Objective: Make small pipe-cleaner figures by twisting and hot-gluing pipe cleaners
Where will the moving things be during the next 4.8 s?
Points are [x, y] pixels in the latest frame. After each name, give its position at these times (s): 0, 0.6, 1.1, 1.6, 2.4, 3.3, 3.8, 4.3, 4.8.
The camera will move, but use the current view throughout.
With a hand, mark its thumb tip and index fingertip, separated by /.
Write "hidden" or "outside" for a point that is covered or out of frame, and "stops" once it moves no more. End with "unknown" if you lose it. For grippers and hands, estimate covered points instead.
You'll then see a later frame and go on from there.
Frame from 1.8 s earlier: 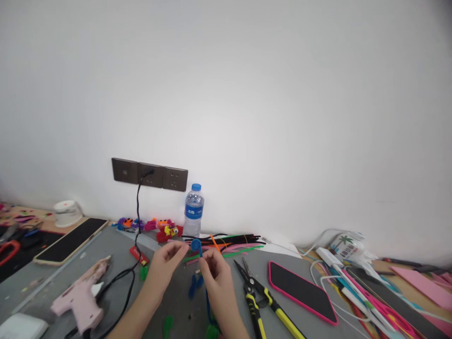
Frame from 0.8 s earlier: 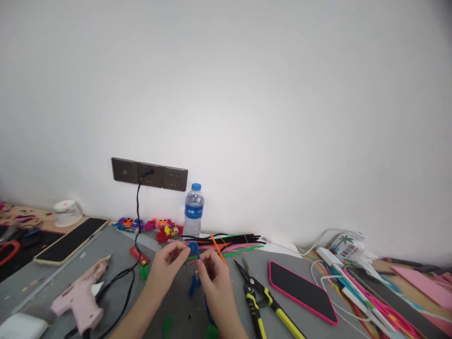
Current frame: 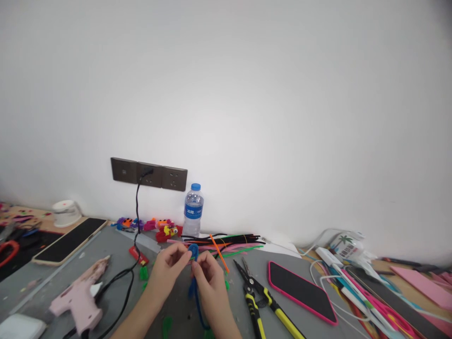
right hand: [193, 260]/[196, 270] [198, 259]/[198, 266] [199, 258]/[199, 265] [199, 256]/[198, 266] [198, 256]/[203, 264] [199, 256]/[203, 265] [203, 251]/[203, 266] [196, 257]/[198, 265] [197, 257]/[200, 265]

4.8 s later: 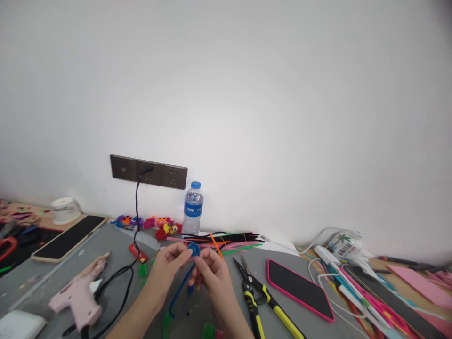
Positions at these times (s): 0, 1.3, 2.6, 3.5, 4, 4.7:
coiled blue pipe cleaner: [194, 250] [194, 248] [194, 246] [195, 249] [190, 243] [182, 234]
pink hot glue gun: [80, 293] [80, 293] [80, 293] [75, 285] [181, 238] [213, 257]
left hand: [194, 248]/[183, 264] [191, 248]/[180, 263] [193, 249]/[188, 255] [193, 250]/[193, 256] unknown
right hand: [196, 255]/[199, 263] [200, 252]/[201, 260] [166, 293]/[155, 292] [74, 322]/[96, 278] [177, 260]/[173, 255] [205, 267]/[201, 279]

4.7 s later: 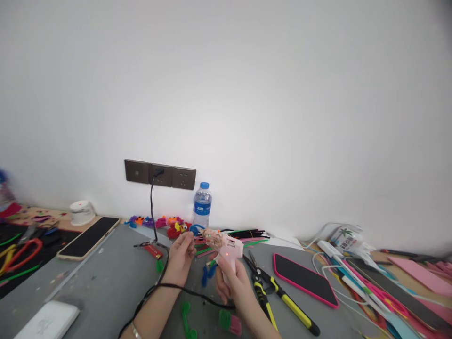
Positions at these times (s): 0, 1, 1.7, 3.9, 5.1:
pink hot glue gun: [227, 249] [228, 248] [227, 249] [109, 273] [109, 273]
right hand: [220, 257]/[216, 269] [220, 256]/[213, 261] [219, 257]/[213, 264] [197, 249]/[190, 235] [208, 258]/[205, 261]

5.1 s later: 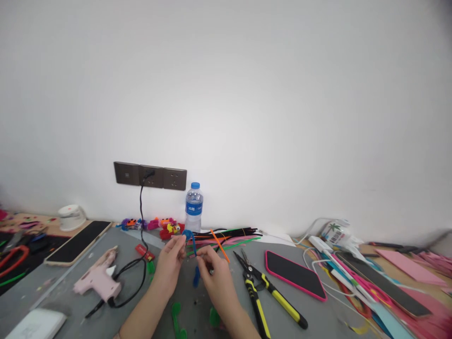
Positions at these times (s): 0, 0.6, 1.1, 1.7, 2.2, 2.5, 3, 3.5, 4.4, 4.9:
coiled blue pipe cleaner: [189, 234] [191, 238] [197, 244] [205, 249] [203, 247] [200, 245] [200, 245] [201, 246] [202, 244] [206, 245]
left hand: [185, 236]/[182, 244] [188, 239]/[185, 247] [196, 243]/[193, 251] [205, 250]/[203, 257] [203, 248]/[200, 256] [201, 246]/[198, 252] [201, 247]/[199, 252] [201, 248]/[199, 253] [201, 246]/[199, 253] [201, 244]/[200, 247]
right hand: [199, 259]/[196, 261] [195, 263]/[191, 263] [196, 264]/[192, 272] [200, 264]/[191, 267] [198, 265]/[189, 267] [197, 265]/[189, 265] [197, 267]/[189, 268] [197, 267]/[191, 272] [209, 259]/[207, 267] [219, 254]/[217, 265]

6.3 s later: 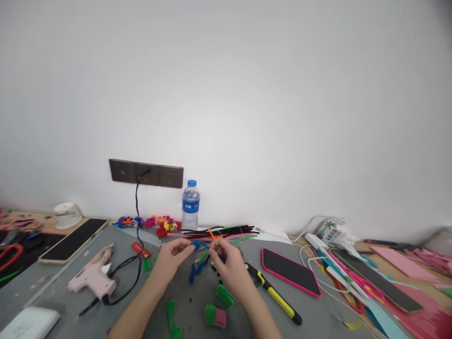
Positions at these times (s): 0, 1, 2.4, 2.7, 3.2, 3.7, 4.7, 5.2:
left hand: [196, 246]/[192, 250] [194, 243]/[191, 247] [198, 244]/[198, 250] [198, 244]/[196, 252] [198, 246]/[196, 251] [204, 251]/[204, 248] [203, 252]/[199, 247] [198, 247]/[196, 253]
right hand: [212, 250]/[212, 255] [202, 252]/[205, 258] [197, 249]/[202, 255] [200, 247]/[202, 253] [199, 248]/[202, 252] [212, 249]/[207, 254] [206, 248]/[210, 255] [207, 246]/[213, 252]

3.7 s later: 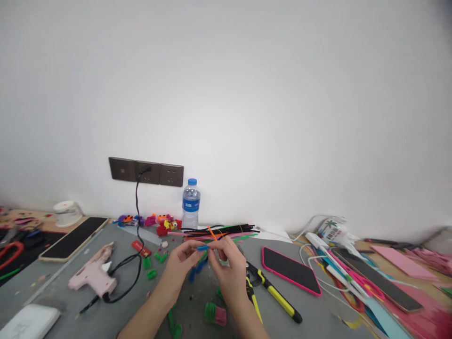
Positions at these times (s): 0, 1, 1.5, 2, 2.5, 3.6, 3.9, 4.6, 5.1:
coiled blue pipe cleaner: [203, 249] [203, 245] [205, 242] [202, 244] [202, 244] [208, 239] [207, 239] [199, 255] [207, 245]
left hand: [204, 250]/[204, 247] [203, 251]/[200, 246] [198, 246]/[196, 251] [196, 247]/[197, 250] [195, 248]/[196, 255] [194, 245]/[192, 264] [197, 245]/[194, 256] [197, 244]/[195, 260] [191, 241]/[196, 259]
right hand: [212, 248]/[207, 253] [206, 247]/[210, 254] [207, 245]/[213, 251] [205, 249]/[209, 253] [205, 249]/[210, 253] [210, 240]/[214, 249] [209, 240]/[213, 248] [211, 255]/[205, 259] [216, 248]/[213, 256]

